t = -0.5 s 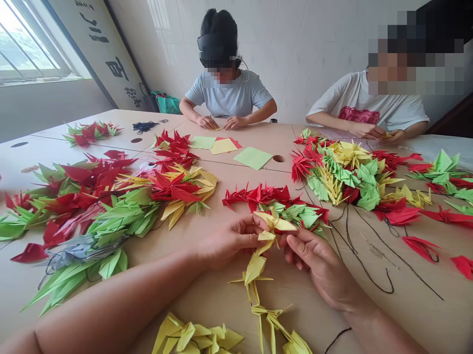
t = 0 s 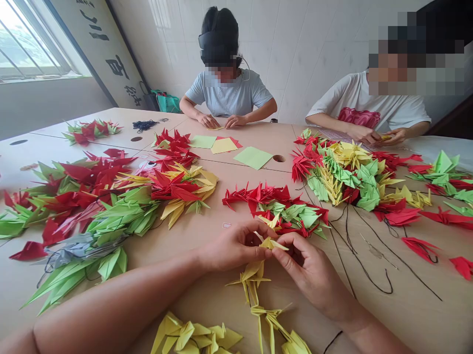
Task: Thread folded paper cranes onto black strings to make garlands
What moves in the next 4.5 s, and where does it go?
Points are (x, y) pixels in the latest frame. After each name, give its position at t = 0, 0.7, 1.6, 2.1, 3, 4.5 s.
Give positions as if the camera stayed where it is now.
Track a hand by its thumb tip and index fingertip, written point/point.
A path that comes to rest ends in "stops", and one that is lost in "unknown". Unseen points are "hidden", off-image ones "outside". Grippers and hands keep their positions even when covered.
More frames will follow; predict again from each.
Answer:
left hand: (277, 254)/(276, 243) (279, 269)/(278, 242) (283, 270)/(273, 245) (277, 253)/(276, 242) (276, 252)/(279, 233) (266, 224)/(269, 234)
right hand: (272, 249)/(273, 251) (277, 242)/(277, 253) (273, 247)/(279, 256) (277, 244)/(276, 256) (271, 249)/(276, 263) (274, 254)/(278, 232)

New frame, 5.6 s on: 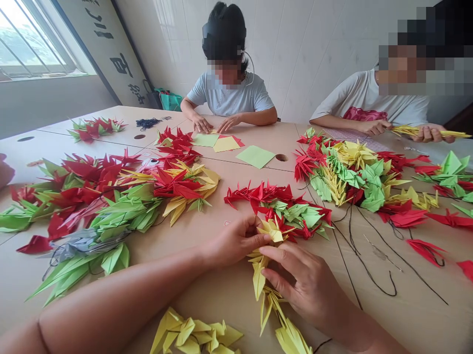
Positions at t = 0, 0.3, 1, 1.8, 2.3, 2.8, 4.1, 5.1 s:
yellow paper crane garland on black string: (263, 277) (268, 276) (275, 277) (273, 277) (271, 277) (272, 275) (274, 275) (271, 279)
left hand: (276, 237)/(264, 237) (273, 233)/(267, 237) (274, 250)/(270, 240) (276, 251)/(265, 245) (276, 252)/(263, 244) (278, 245)/(265, 236) (272, 248)/(270, 213) (271, 251)/(274, 221)
right hand: (267, 269)/(258, 254) (276, 258)/(275, 259) (274, 248)/(275, 248) (272, 246)/(276, 246) (271, 250)/(272, 259) (272, 245)/(271, 255) (277, 247)/(276, 245) (274, 252)/(272, 258)

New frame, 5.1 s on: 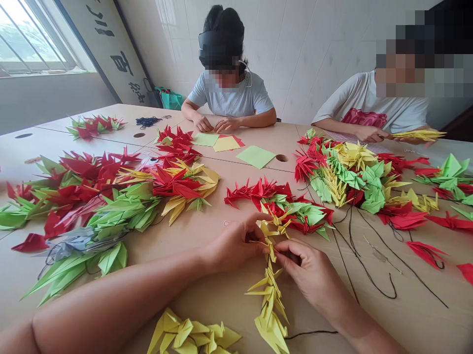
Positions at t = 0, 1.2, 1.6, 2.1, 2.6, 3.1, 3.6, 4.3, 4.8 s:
yellow paper crane garland on black string: (271, 280) (269, 278) (268, 274) (269, 270) (264, 257) (267, 254) (268, 250) stops
left hand: (271, 252)/(274, 222) (273, 254)/(272, 230) (274, 254)/(276, 226) (270, 241)/(270, 221) (277, 265)/(272, 213) (276, 260)/(273, 213) (276, 243)/(270, 212) (276, 251)/(273, 216) (276, 255)/(273, 215)
right hand: (273, 252)/(271, 259) (275, 251)/(275, 261) (273, 246)/(275, 260) (274, 244)/(275, 255) (279, 238)/(280, 252) (285, 233)/(283, 246) (276, 244)/(271, 240) (271, 251)/(264, 241) (271, 249)/(262, 243)

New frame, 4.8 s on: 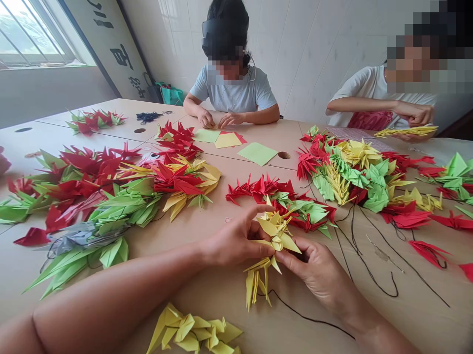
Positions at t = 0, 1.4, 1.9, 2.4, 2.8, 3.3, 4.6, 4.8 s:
yellow paper crane garland on black string: (272, 246) (274, 239) (275, 236) (276, 239) (276, 239) (274, 231) stops
left hand: (278, 253)/(276, 213) (278, 235)/(273, 210) (275, 245)/(271, 207) (279, 252)/(276, 209) (278, 252)/(277, 209) (271, 231)/(266, 201) (269, 257)/(277, 206) (274, 256)/(276, 207)
right hand: (273, 247)/(264, 240) (277, 242)/(270, 230) (279, 239)/(273, 241) (276, 248)/(265, 235) (274, 246)/(266, 241) (275, 257)/(265, 245) (278, 254)/(280, 262) (275, 253)/(278, 263)

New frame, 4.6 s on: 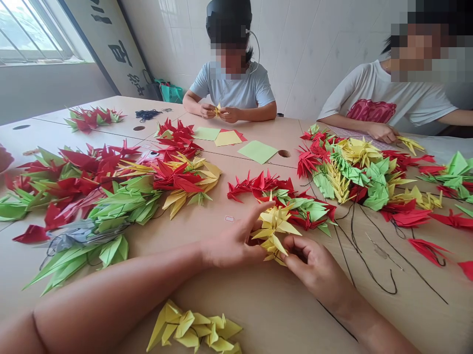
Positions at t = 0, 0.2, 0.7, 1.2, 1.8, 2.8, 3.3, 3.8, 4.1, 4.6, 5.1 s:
yellow paper crane garland on black string: (274, 232) (274, 232) (272, 231) (273, 228) (272, 230) (278, 239) (281, 242) stops
left hand: (269, 255)/(277, 204) (273, 253)/(276, 205) (276, 259)/(274, 203) (275, 235)/(273, 200) (268, 225)/(265, 211) (285, 256)/(274, 250) (287, 258)/(281, 250) (291, 259)/(275, 252) (287, 260)/(272, 251) (285, 259)/(270, 248) (287, 263)/(277, 245)
right hand: (278, 251)/(280, 259) (275, 251)/(277, 261) (271, 253)/(275, 265) (274, 250)/(273, 257) (281, 240)/(281, 250) (277, 254)/(287, 259) (286, 245)/(287, 254) (283, 245)/(286, 254) stops

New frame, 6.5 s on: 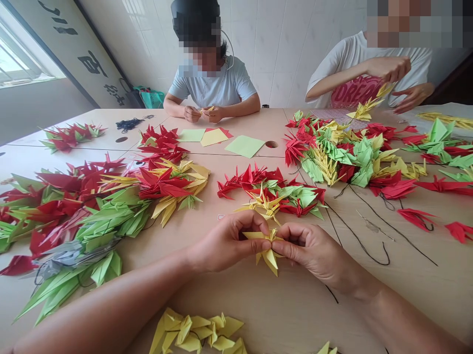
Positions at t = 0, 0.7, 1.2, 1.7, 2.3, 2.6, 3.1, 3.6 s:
yellow paper crane garland on black string: (269, 235) (266, 230) (253, 239) (254, 254) (252, 261) (250, 260) stops
left hand: (278, 248)/(266, 238) (261, 216)/(258, 219) (251, 203)/(250, 201) (260, 221)/(260, 221) (265, 233)/(267, 212) (261, 222)/(261, 208) (255, 213)/(250, 205) (255, 216)/(256, 208)
right hand: (268, 241)/(275, 251) (279, 226)/(280, 238) (281, 221)/(278, 218) (278, 226)/(278, 226) (284, 226)/(271, 222) (287, 227)/(274, 219) (289, 224)/(278, 215) (282, 226)/(279, 210)

